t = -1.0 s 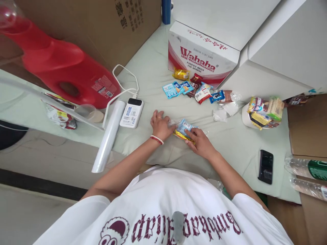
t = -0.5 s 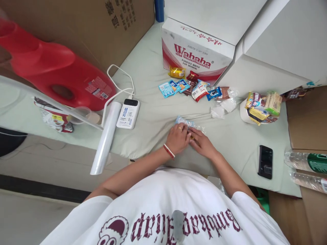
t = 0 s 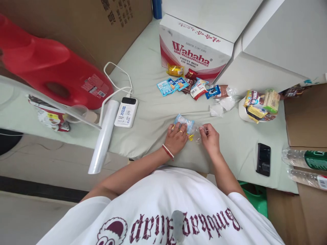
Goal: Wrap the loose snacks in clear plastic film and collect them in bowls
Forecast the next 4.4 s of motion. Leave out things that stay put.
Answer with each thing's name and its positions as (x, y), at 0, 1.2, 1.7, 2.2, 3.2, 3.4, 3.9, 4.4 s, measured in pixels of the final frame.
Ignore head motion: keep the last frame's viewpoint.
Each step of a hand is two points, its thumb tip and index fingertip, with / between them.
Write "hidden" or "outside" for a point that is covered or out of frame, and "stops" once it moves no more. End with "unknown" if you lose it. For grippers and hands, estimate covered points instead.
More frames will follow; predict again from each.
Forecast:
blue and yellow snack packets in clear film: (185, 126) (201, 133) (286, 95) (277, 98) stops
crumpled whitish plastic wrapper: (227, 103) (227, 103) (227, 103) (227, 103) (226, 103) (227, 102) (216, 128) (234, 129)
white paper bowl with blue pattern: hidden hidden hidden hidden (148, 40) (148, 40) (148, 40) (150, 47)
left hand: (188, 134)/(188, 126) (199, 146)/(202, 133) (174, 137)/(173, 135) (160, 140)/(160, 139) (151, 147)/(153, 146) (146, 149)/(148, 148) (155, 66)/(156, 66) (158, 51)/(155, 58)
right hand: (199, 128)/(199, 129) (201, 137)/(200, 135) (293, 100)/(295, 96) (297, 93)/(306, 92) (227, 105)/(229, 103) (232, 104)/(231, 103) (220, 130)/(220, 129) (237, 129)/(236, 129)

